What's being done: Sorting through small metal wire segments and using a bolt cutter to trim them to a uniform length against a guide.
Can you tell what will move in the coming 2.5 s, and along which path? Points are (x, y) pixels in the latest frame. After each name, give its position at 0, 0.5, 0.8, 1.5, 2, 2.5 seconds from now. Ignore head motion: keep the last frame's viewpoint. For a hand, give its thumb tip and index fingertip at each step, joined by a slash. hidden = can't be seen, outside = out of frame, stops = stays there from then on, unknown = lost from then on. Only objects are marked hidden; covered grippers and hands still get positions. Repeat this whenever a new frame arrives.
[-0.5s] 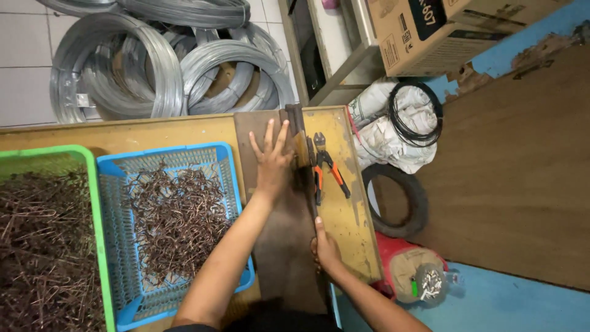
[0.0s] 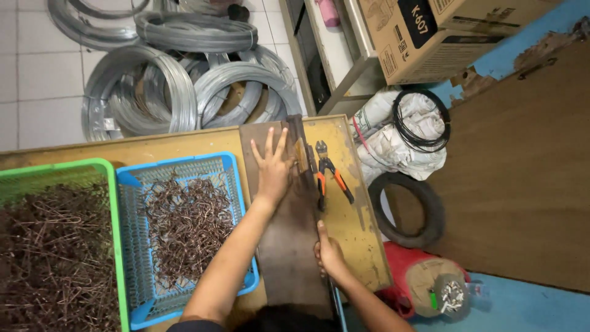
long metal lever handle: (327, 267) (329, 270) (329, 271) (329, 268) (331, 267) (339, 271)
right hand: (323, 222)/(322, 256) (324, 223)/(322, 258) (324, 223)/(322, 258) (321, 223)/(317, 256) (318, 241)/(330, 244) (321, 236)/(337, 244)

